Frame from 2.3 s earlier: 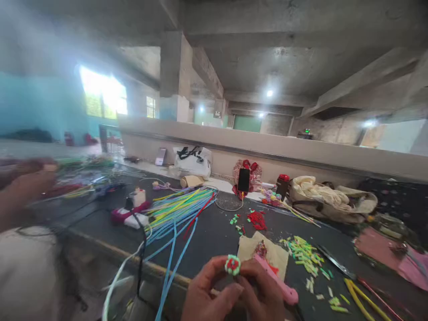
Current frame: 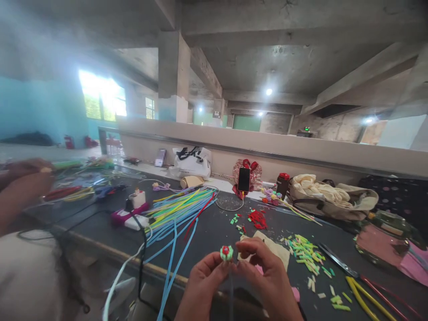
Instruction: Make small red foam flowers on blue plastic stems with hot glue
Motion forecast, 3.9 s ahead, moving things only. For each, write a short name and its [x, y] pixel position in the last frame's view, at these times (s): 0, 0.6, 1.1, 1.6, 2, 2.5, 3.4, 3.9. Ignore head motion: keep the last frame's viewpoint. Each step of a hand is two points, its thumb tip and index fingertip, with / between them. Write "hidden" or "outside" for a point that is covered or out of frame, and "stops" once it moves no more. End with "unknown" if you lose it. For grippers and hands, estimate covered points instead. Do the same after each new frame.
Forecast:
red and green foam flower on a stem: [227, 253] [235, 260] [218, 251] [226, 259] [225, 255] [230, 259] [235, 265] [237, 268]
left hand: [232, 258]/[234, 260] [243, 271]/[243, 271] [224, 256]/[229, 266] [228, 262]/[235, 277] [229, 263]/[235, 279] [235, 266]/[240, 280] [242, 276]/[247, 282] [238, 273]/[244, 281]
right hand: [241, 262]/[238, 251] [234, 266]/[231, 260] [248, 265]/[244, 259] unknown

